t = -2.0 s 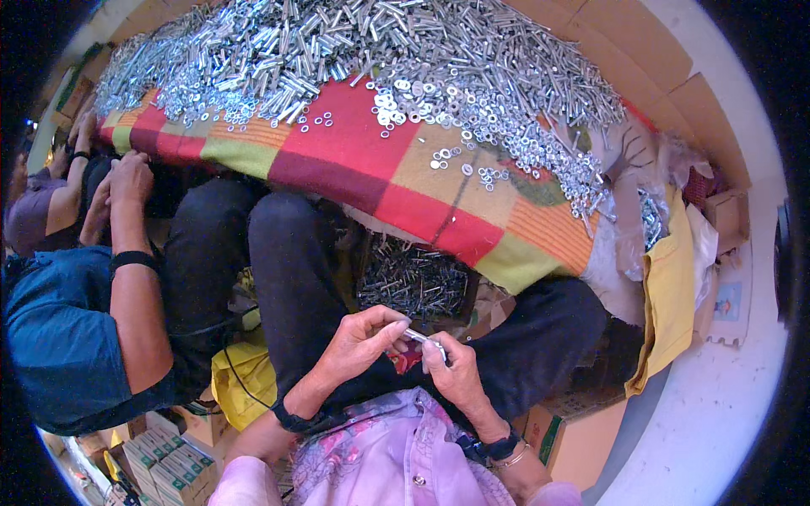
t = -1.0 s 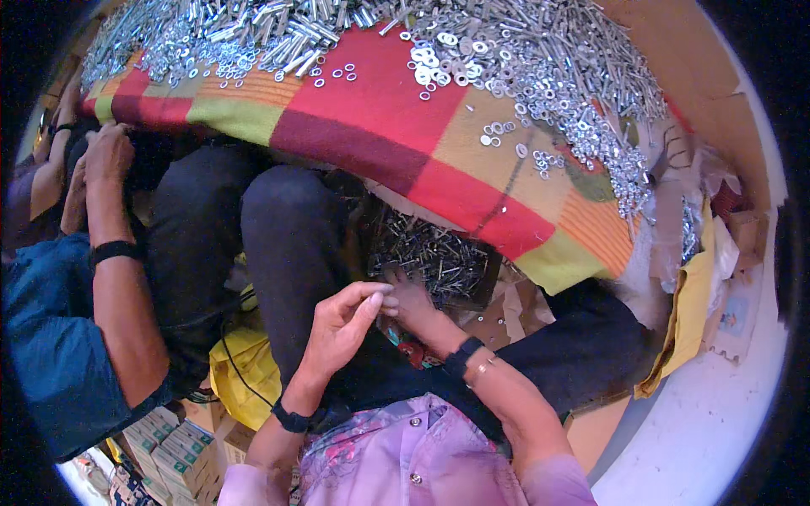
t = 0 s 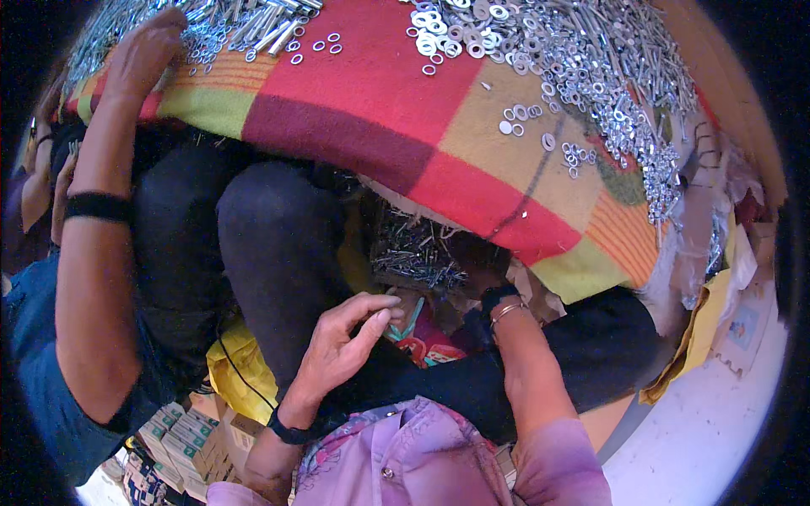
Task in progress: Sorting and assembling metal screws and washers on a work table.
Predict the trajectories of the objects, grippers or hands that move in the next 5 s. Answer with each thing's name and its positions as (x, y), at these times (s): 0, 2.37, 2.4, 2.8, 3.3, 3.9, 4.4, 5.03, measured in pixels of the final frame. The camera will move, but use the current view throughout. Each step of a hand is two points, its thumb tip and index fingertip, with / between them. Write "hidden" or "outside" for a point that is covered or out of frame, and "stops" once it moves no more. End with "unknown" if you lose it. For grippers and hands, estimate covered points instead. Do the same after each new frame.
silver threaded bolt: hidden (501, 225) (509, 221) (535, 164) (537, 174) (540, 182) (524, 208) (544, 161)
silver metal sleeve: hidden hidden hidden (454, 98) (509, 155) (494, 195) (520, 203) (552, 196)
left hand: (386, 315)/(394, 303) (296, 59)/(292, 45) (295, 59)/(292, 45) (435, 124)/(445, 105) (497, 192)/(508, 177) (482, 219)/(486, 202) (507, 196)/(507, 183) (518, 164)/(517, 158)
right hand: (449, 240)/(450, 232) (505, 200)/(468, 208) (517, 192)/(479, 197) (545, 171)/(518, 158) (552, 180)/(529, 172) (552, 180)/(539, 181) (541, 191)/(508, 203) (556, 164)/(535, 159)

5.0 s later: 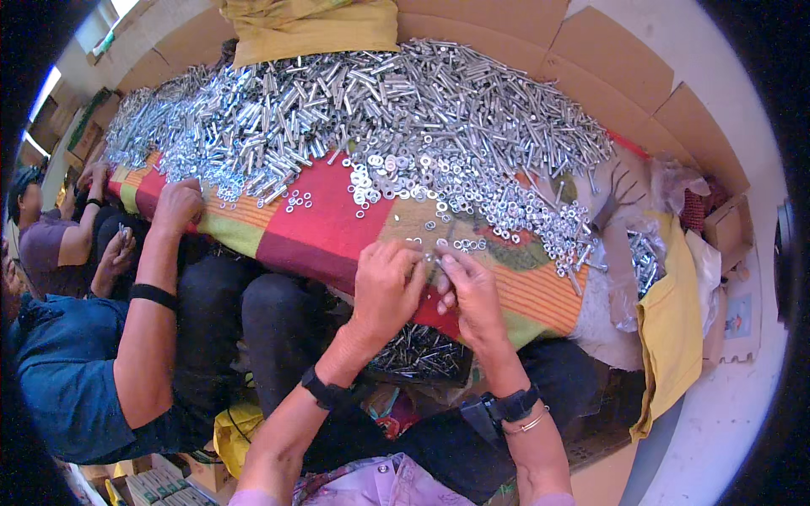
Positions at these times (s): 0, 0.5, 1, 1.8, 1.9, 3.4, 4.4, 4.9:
silver threaded bolt: (442, 257) (464, 268) (454, 277) (521, 277) (522, 277) (494, 310) (462, 344) (448, 358)
silver metal sleeve: (447, 279) (465, 272) (456, 281) (523, 283) (523, 283) (490, 322) hidden hidden
left hand: (420, 263)/(417, 259) (415, 243)/(413, 232) (434, 265)/(436, 258) (487, 224)/(486, 217) (488, 223)/(487, 217) (490, 319)/(502, 297) (439, 356)/(449, 333) (439, 355)/(446, 336)
right hand: (449, 256)/(437, 257) (468, 252)/(461, 259) (457, 261)/(447, 265) (529, 261)/(515, 261) (530, 261)/(517, 261) (507, 294)/(503, 285) (417, 335)/(406, 334) (460, 342)/(460, 333)

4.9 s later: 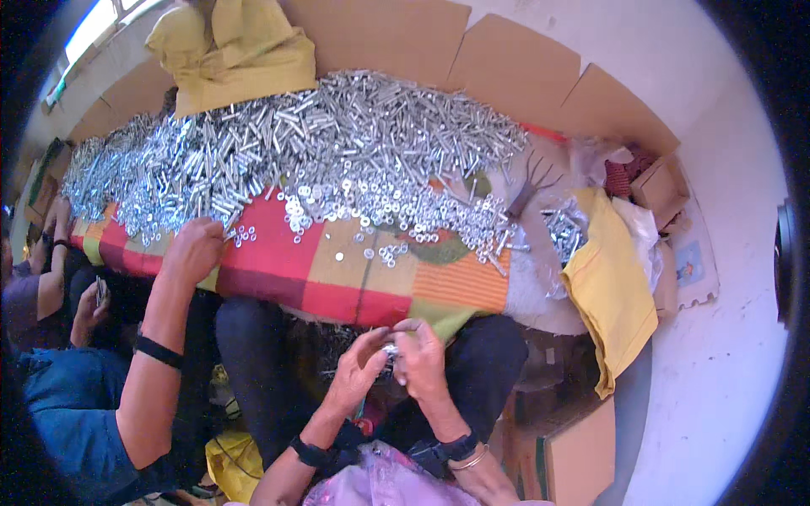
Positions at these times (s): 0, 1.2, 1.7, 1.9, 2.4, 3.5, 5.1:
silver threaded bolt: (391, 350) (368, 358) hidden hidden hidden hidden hidden
left hand: (382, 349)/(387, 332) (350, 348)/(358, 347) (338, 348)/(339, 341) (326, 315)/(323, 299) (338, 313)/(329, 289) (338, 314)/(327, 292) (332, 308)/(323, 285)
right hand: (398, 334)/(398, 327) (376, 361)/(381, 364) (409, 336)/(415, 332) (452, 222)/(458, 214) (444, 147)/(457, 138) (436, 158)/(453, 157) (432, 206)/(435, 214)

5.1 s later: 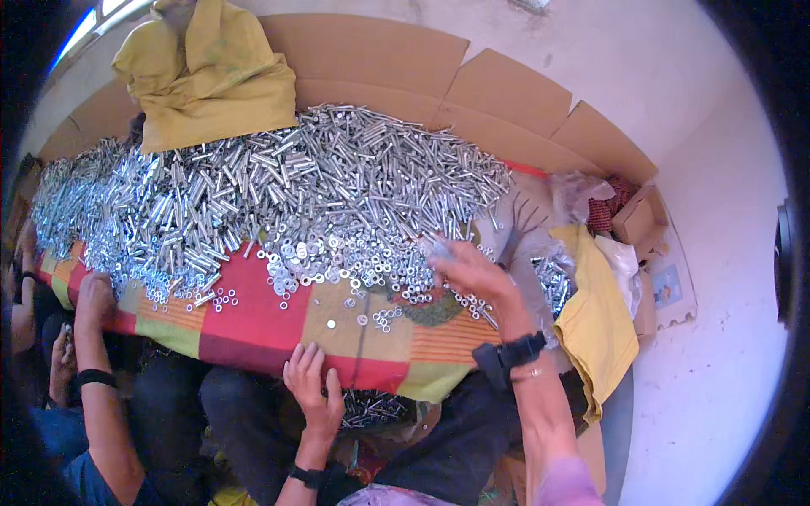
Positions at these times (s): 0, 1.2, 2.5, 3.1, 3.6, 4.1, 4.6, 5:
handful of silver bolts: (439, 250) (408, 323) (419, 313) (407, 317) (391, 322) (403, 319) (418, 315) (395, 325)
silver metal sleeve: hidden hidden hidden hidden (269, 283) (301, 288) (336, 293) (369, 296)
left hand: (328, 373)/(317, 351) (337, 302)/(332, 287) (335, 305)/(330, 292) (228, 263)/(231, 255) (263, 277)/(265, 269) (319, 293)/(311, 284) (348, 284)/(349, 272) (364, 302)/(362, 287)
right hand: (427, 263)/(428, 269) (403, 309)/(390, 308) (418, 289)/(396, 293) (403, 296)/(390, 307) (379, 315)/(372, 319) (396, 307)/(385, 315) (417, 301)/(405, 307) (386, 322)/(381, 325)

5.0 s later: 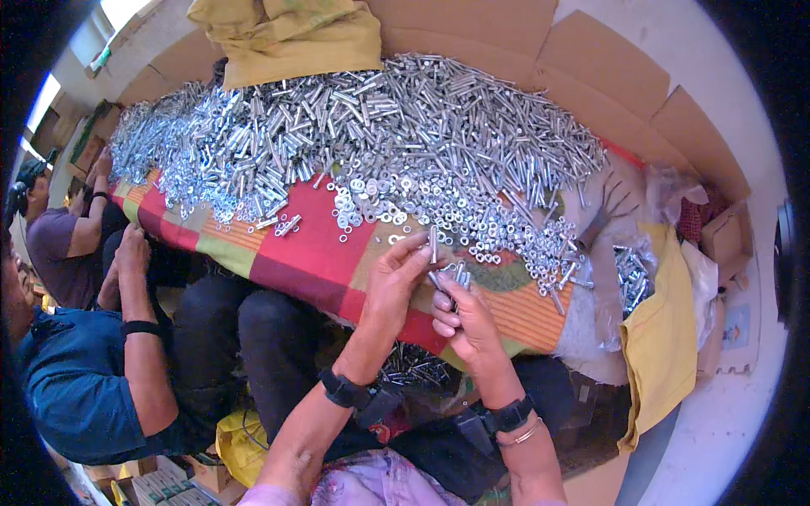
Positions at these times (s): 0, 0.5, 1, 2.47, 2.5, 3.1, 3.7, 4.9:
handful of silver bolts: (453, 281) (461, 290) (490, 285) (476, 291) (476, 291) (487, 287) (490, 288) (503, 294)
silver metal sleeve: (433, 245) (459, 285) hidden hidden hidden hidden hidden hidden
left hand: (426, 250)/(428, 235) (449, 290)/(449, 270) (442, 245)/(440, 238) (446, 293)/(448, 284) (449, 293)/(450, 284) (451, 270)/(451, 263) (459, 273)/(459, 259) (461, 295)/(468, 284)
right hand: (444, 275)/(439, 278) (461, 271)/(452, 278) (483, 272)/(472, 273) (463, 280)/(458, 285) (465, 279)/(461, 284) (479, 274)/(473, 279) (483, 272)/(476, 278) (487, 277)/(482, 271)

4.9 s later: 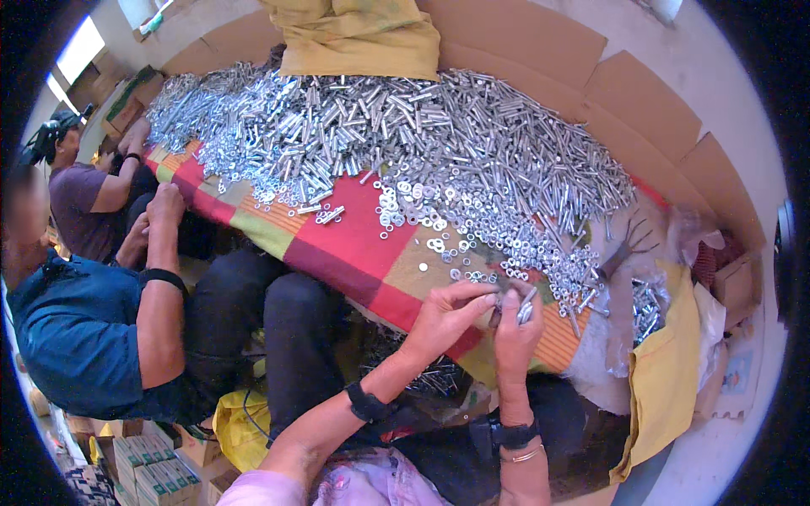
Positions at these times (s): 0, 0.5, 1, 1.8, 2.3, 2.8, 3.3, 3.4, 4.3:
handful of silver bolts: (525, 307) (495, 315) (488, 332) (492, 309) (455, 304) (469, 290) (495, 304) (497, 301) (489, 307)
silver metal sleeve: hidden hidden hidden (343, 209) (394, 233) (438, 259) (489, 304) (493, 298) hidden
left hand: (487, 303)/(495, 294) (474, 330)/(486, 311) (427, 339)/(437, 316) (343, 214)/(341, 198) (387, 233)/(386, 217) (436, 260)/(432, 240) (446, 253)/(444, 239) (456, 253)/(453, 240) (467, 301)/(472, 293)
right hand: (513, 289)/(509, 284) (483, 308)/(476, 309) (473, 329)/(469, 322) (475, 299)/(461, 294) (445, 301)/(432, 296) (455, 287)/(450, 285) (495, 283)/(482, 280) (502, 282)/(488, 280) (482, 292)/(476, 300)

